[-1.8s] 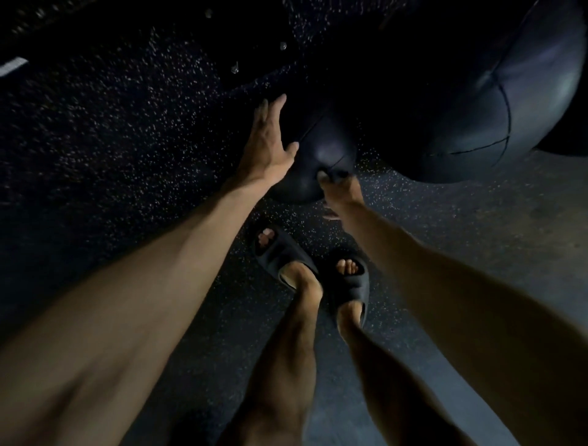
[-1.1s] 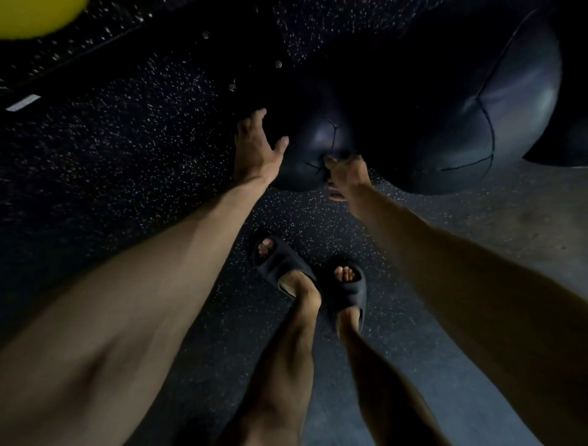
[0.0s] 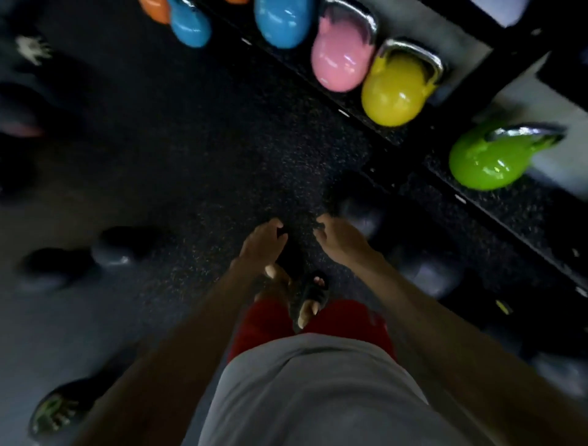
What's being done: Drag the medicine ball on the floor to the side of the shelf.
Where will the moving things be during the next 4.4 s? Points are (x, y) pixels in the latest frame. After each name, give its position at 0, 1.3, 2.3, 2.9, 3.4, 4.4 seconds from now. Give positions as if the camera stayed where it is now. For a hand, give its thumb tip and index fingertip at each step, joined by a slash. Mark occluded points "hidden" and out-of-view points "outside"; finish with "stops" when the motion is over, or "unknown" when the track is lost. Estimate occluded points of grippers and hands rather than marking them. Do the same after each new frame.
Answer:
black 5KG medicine ball with green handprint: (61, 413) (61, 413) (61, 413) (61, 413) (65, 415) (105, 376)
left hand: (284, 234)/(279, 225) outside outside outside outside/(25, 424) (83, 398)/(88, 372)
right hand: (316, 229)/(320, 221) outside outside outside outside/(49, 433) (92, 392)/(113, 383)

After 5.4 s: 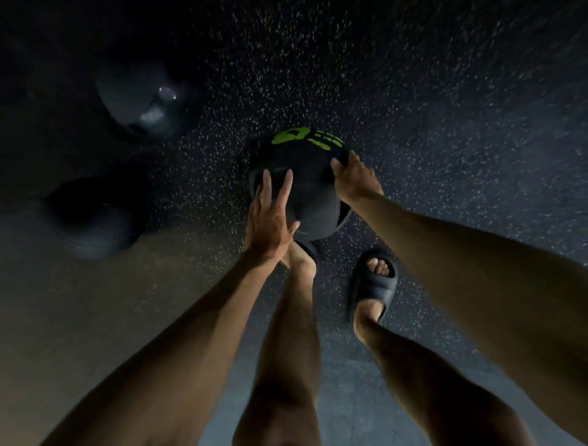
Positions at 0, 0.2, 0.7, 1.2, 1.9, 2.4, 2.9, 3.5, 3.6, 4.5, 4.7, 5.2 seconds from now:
black 5KG medicine ball with green handprint: (301, 183) (305, 155) (288, 79) outside outside outside outside outside outside outside outside outside
left hand: (298, 225)/(286, 174) (305, 168)/(293, 123) (270, 148)/(253, 95) (311, 16)/outside outside outside outside outside outside outside outside outside
right hand: (334, 160)/(350, 154) (326, 174)/(352, 145) (299, 110)/(333, 62) outside outside outside outside outside outside outside outside outside

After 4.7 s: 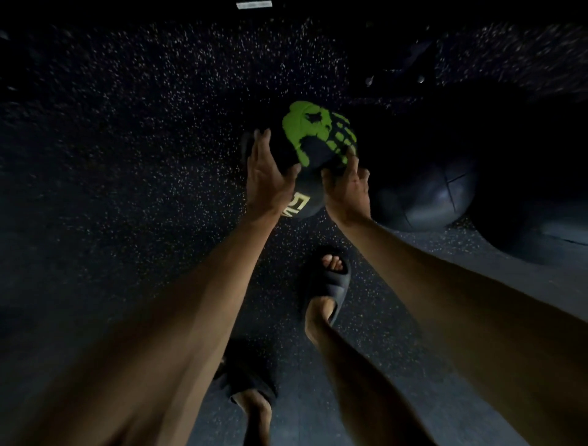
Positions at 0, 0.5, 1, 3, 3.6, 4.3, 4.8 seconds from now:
black 5KG medicine ball with green handprint: (300, 158) (303, 136) (311, 139) stops
small black 3KG rubber ball: outside outside outside outside outside (137, 400) (128, 372)
left hand: (311, 157)/(274, 131) (283, 192)/(269, 157) outside outside outside (115, 429)/(94, 394) (93, 388)/(83, 366)
right hand: (327, 165)/(353, 145) (324, 184)/(327, 171) outside outside outside (120, 401)/(137, 382) (109, 399)/(137, 368)

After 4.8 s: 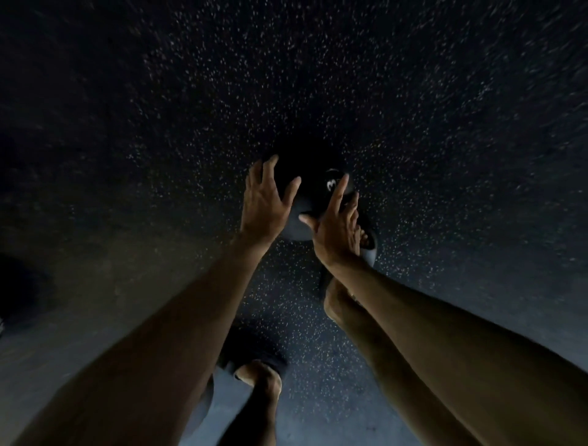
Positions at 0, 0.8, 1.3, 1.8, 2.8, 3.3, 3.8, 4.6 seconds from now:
small black 3KG rubber ball: (308, 193) (327, 99) (348, 45) outside outside outside outside outside
left hand: (299, 182)/(273, 159) (334, 67)/(290, 49) (338, 55)/outside outside outside outside outside unknown
right hand: (301, 209)/(348, 175) (315, 138)/(365, 94) outside/(425, 1) outside outside outside outside unknown

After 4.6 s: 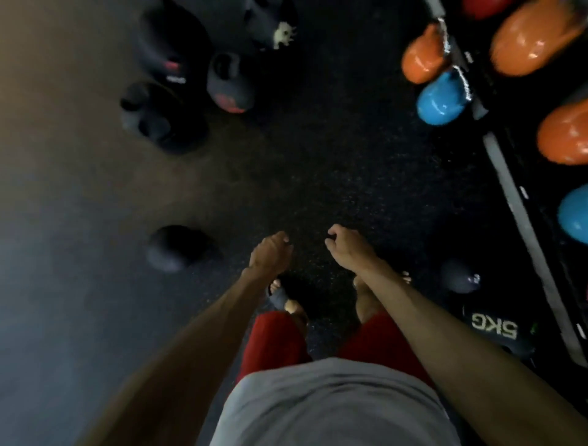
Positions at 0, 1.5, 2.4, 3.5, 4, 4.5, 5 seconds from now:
black 6KG rubber ball: (172, 248) (172, 248) (175, 246) (235, 244) (255, 242) (278, 237) (300, 233)
left hand: (283, 248)/(281, 247) (85, 236)/(93, 232) (151, 243)/(162, 232) (240, 239)/(243, 225) (257, 244)/(268, 224) (292, 222)/(292, 215) (291, 235)/(308, 212)
right hand: (322, 239)/(324, 234) (121, 246)/(129, 250) (151, 252)/(178, 262) (223, 247)/(246, 256) (266, 245)/(276, 255) (267, 232)/(288, 248) (317, 229)/(323, 244)

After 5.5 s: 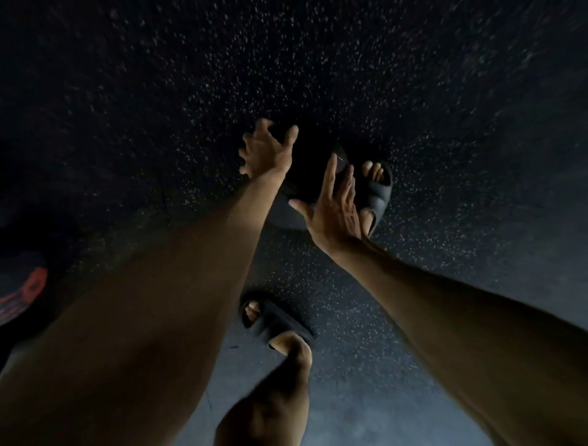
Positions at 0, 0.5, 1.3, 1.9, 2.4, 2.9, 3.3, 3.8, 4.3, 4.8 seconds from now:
black 6KG rubber ball: (303, 177) (314, 116) (320, 33) outside outside outside outside outside stops
left hand: (293, 127)/(270, 124) (339, 114)/(287, 74) outside outside outside outside outside unknown
right hand: (292, 199)/(337, 160) (333, 56)/(361, 72) (321, 36)/outside outside outside outside outside unknown

